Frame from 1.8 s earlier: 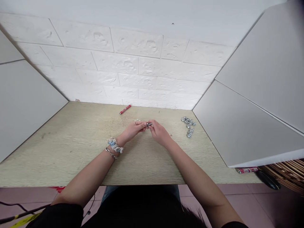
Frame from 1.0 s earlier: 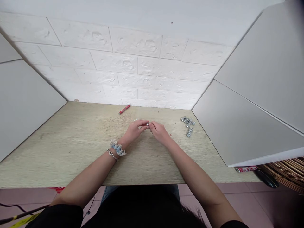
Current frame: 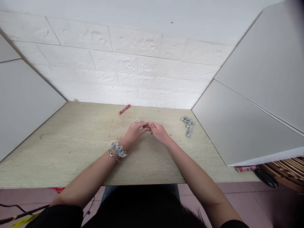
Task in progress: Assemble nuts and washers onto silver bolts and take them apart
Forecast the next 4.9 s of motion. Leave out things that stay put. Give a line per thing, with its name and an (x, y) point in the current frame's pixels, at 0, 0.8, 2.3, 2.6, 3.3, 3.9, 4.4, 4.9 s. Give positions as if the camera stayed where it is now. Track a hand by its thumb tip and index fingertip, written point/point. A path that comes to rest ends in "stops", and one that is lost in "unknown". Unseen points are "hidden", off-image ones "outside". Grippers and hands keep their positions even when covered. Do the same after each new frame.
right hand: (150, 124)/(147, 130) (151, 127)/(151, 124) (153, 122)/(152, 125) (151, 122)/(151, 132) (151, 122)/(154, 130) (152, 121)/(155, 131) (154, 119)/(155, 131) (150, 122)/(149, 127)

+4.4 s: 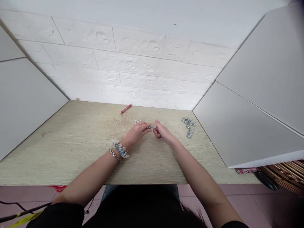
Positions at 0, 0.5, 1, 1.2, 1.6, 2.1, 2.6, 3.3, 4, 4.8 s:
silver bolt: (151, 127) (147, 125) (148, 123) (148, 123) (149, 122) (150, 126) (148, 122) (152, 128) (148, 123) (145, 118)
left hand: (151, 130)/(153, 126) (149, 127)/(150, 123) (149, 125)/(149, 123) (148, 125)/(150, 125) (149, 125)/(150, 123) (150, 129)/(151, 124) (148, 125)/(148, 121) (150, 131)/(154, 126) (148, 126)/(148, 121) (145, 121)/(144, 116)
right hand: (155, 119)/(156, 131) (151, 122)/(150, 127) (151, 125)/(151, 122) (152, 126)/(149, 124) (156, 123)/(153, 122) (153, 120)/(154, 131) (151, 124)/(151, 121) (156, 119)/(157, 134) (152, 121)/(152, 124) (145, 130)/(144, 128)

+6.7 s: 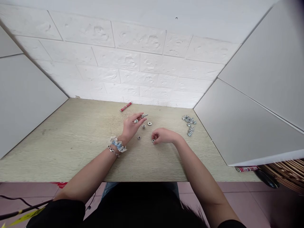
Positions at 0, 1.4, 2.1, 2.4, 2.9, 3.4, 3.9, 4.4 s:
right hand: (156, 144)/(153, 142) (140, 139)/(140, 138) stops

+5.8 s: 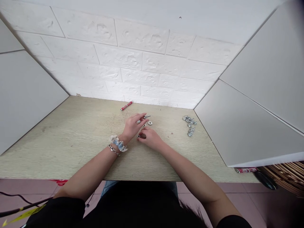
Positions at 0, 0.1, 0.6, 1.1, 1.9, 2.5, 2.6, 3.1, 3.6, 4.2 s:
silver bolt: (147, 117) (145, 116) (138, 110) (140, 111) (149, 118) (149, 124) (149, 123) (147, 119) (129, 109) (128, 108)
small silver nut: (139, 136) (140, 135) (145, 125) (145, 125) hidden hidden hidden hidden (145, 125) (145, 125)
left hand: (148, 120)/(147, 115) (146, 118)/(145, 113) (140, 112)/(138, 108) (142, 113)/(140, 109) (148, 119)/(151, 120) (147, 124)/(148, 125) (147, 123)/(148, 125) (145, 121)/(148, 121) (129, 107)/(130, 108) (129, 109)/(130, 109)
right hand: (139, 139)/(140, 139) (140, 137)/(140, 136) (146, 126)/(145, 124) (145, 127)/(144, 126) (149, 122)/(148, 115) (147, 126)/(145, 121) (147, 126)/(146, 120) (154, 119)/(156, 114) (151, 124)/(148, 122) (150, 124)/(147, 123)

